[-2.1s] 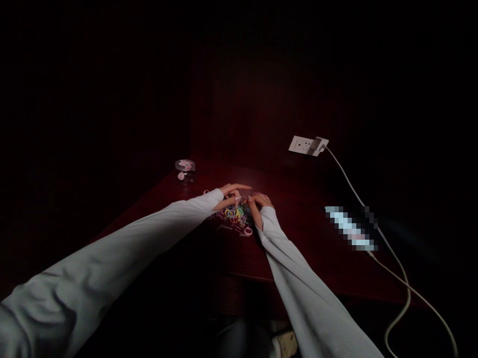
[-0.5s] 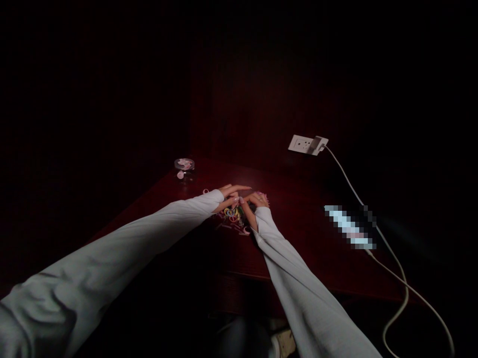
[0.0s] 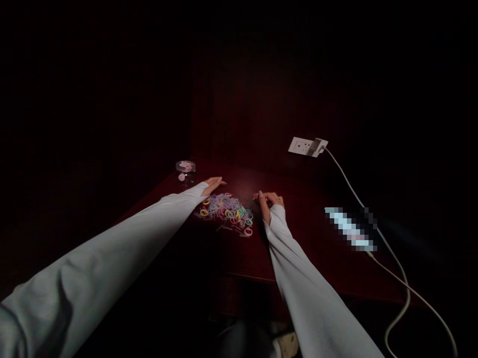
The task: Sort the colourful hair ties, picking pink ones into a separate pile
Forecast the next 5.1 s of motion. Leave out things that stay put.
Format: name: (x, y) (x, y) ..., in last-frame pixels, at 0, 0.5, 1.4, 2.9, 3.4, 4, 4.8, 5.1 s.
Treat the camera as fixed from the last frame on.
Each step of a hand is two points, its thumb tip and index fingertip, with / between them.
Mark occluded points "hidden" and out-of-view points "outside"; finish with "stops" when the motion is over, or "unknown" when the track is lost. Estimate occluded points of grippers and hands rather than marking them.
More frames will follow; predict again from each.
left hand: (219, 178)/(226, 183) (224, 174)/(236, 184) (226, 187)/(234, 194) (218, 176)/(215, 175) (228, 205)/(229, 193) (227, 204)/(226, 201) (231, 200)/(230, 194) (231, 206)/(229, 194)
right hand: (259, 190)/(255, 200) (273, 193)/(271, 198) (272, 193)/(271, 201) (258, 195)/(254, 190) (236, 202)/(238, 197) (233, 204)/(231, 194) (236, 196)/(238, 197) (236, 194)/(238, 197)

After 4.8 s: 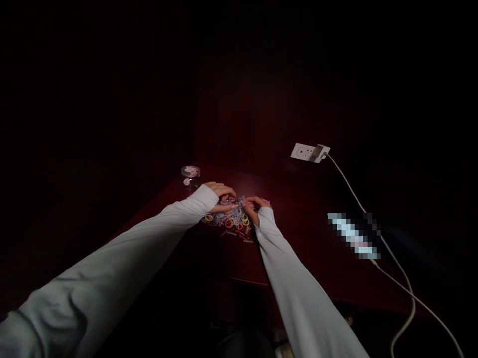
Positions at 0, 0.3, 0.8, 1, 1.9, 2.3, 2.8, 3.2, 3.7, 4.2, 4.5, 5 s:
pink hair tie: hidden hidden hidden hidden hidden hidden (249, 207) (247, 208) (274, 199) hidden hidden hidden
left hand: (235, 205)/(233, 199) (235, 212)/(233, 200) (235, 209)/(227, 203) (236, 211)/(234, 204) (240, 223)/(239, 222) (239, 224)/(238, 223) (242, 217)/(236, 210) (242, 212)/(236, 212) (236, 203)/(232, 204) (234, 205)/(231, 206) (236, 205)/(232, 205) (233, 199)/(229, 202)
right hand: (240, 201)/(241, 203) (239, 200)/(241, 202) (252, 192)/(243, 201) (254, 196)/(247, 200) (243, 215)/(242, 213) (244, 212)/(245, 214) (247, 205)/(248, 210) (247, 206)/(248, 213) (275, 195)/(274, 201) (282, 194)/(273, 204) (271, 195)/(266, 214) (273, 195)/(267, 210)

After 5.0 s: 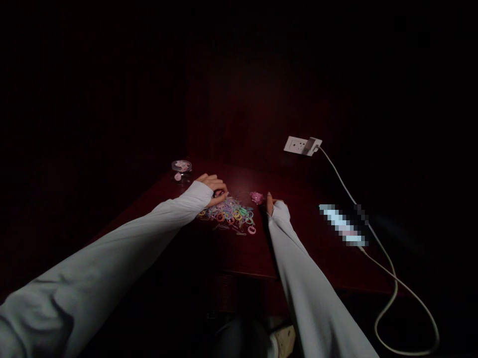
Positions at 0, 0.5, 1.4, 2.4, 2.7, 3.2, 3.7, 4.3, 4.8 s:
left hand: (227, 193)/(223, 196) (234, 210)/(242, 202) (230, 201)/(226, 204) (227, 212)/(234, 203) (228, 202)/(232, 201) (227, 197)/(230, 196) (222, 194)/(230, 190) (221, 189)/(222, 195) (224, 186)/(227, 191)
right hand: (267, 188)/(261, 203) (252, 192)/(246, 202) (242, 201)/(241, 199) (243, 201)/(241, 201) (243, 201)/(240, 201) (244, 202)/(241, 204) (244, 201)/(241, 204) (243, 202)/(241, 205) (248, 195)/(243, 200)

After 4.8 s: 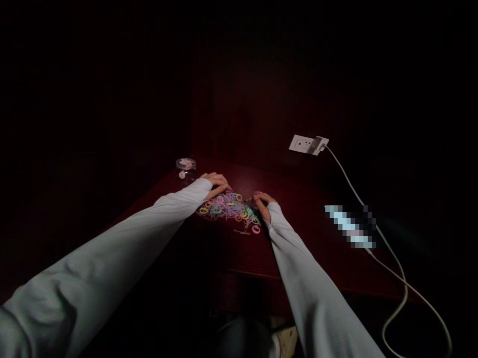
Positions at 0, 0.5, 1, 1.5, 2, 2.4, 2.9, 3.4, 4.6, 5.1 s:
pile of multicoloured hair ties: (228, 208) (228, 208) (228, 208) (235, 214) (234, 213) (229, 207) stops
left hand: (227, 185)/(231, 190) (223, 178)/(224, 183) (239, 203)/(240, 194) (239, 224)/(248, 217) (240, 215)/(240, 217) (237, 199)/(239, 198) (225, 200)/(231, 199) (217, 215)/(232, 190) (219, 203)/(228, 190) (200, 195)/(213, 193)
right hand: (251, 195)/(246, 200) (257, 191)/(252, 206) (253, 189)/(246, 200) (258, 185)/(251, 195) (256, 188)/(249, 197) (256, 189)/(249, 198) (253, 191)/(249, 201) (252, 192)/(247, 200) (250, 194)/(246, 201) (247, 200)/(246, 209)

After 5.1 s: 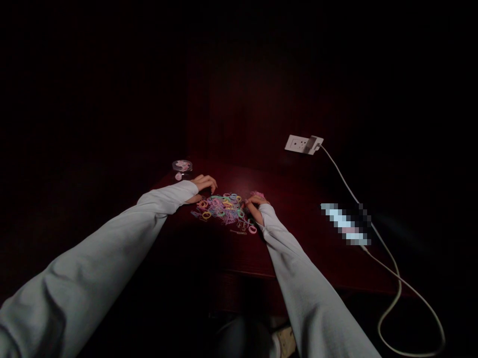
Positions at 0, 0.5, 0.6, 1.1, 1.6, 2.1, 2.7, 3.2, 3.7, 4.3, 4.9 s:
pile of multicoloured hair ties: (225, 209) (225, 209) (225, 209) (212, 206) (209, 207) (214, 208) (214, 208) (214, 208) (214, 208) (214, 208) (229, 211)
left hand: (196, 197)/(209, 194) (206, 200)/(216, 194) (208, 196)/(216, 192) (209, 194)/(217, 194) (209, 196)/(219, 196) (219, 188)/(219, 193) (228, 192)/(222, 198) (229, 190)/(222, 197) (229, 191)/(223, 198) (219, 183)/(222, 186) (231, 184)/(236, 190)
right hand: (243, 200)/(241, 209) (242, 203)/(239, 207) (236, 204)/(232, 202) (215, 216)/(214, 216) (213, 218)/(212, 214) (217, 208)/(216, 208) (228, 197)/(230, 200) (230, 195)/(230, 202) (232, 194)/(233, 202) unknown

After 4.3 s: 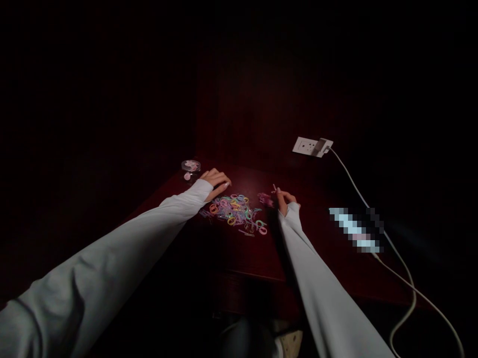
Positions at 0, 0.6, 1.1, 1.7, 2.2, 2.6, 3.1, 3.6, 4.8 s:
left hand: (228, 183)/(231, 187) (239, 185)/(243, 191) (221, 166)/(227, 181) (227, 215)/(235, 196) (229, 218)/(236, 203) (232, 211)/(235, 204) (230, 206)/(234, 203) (230, 206)/(233, 203) (233, 208)/(235, 204)

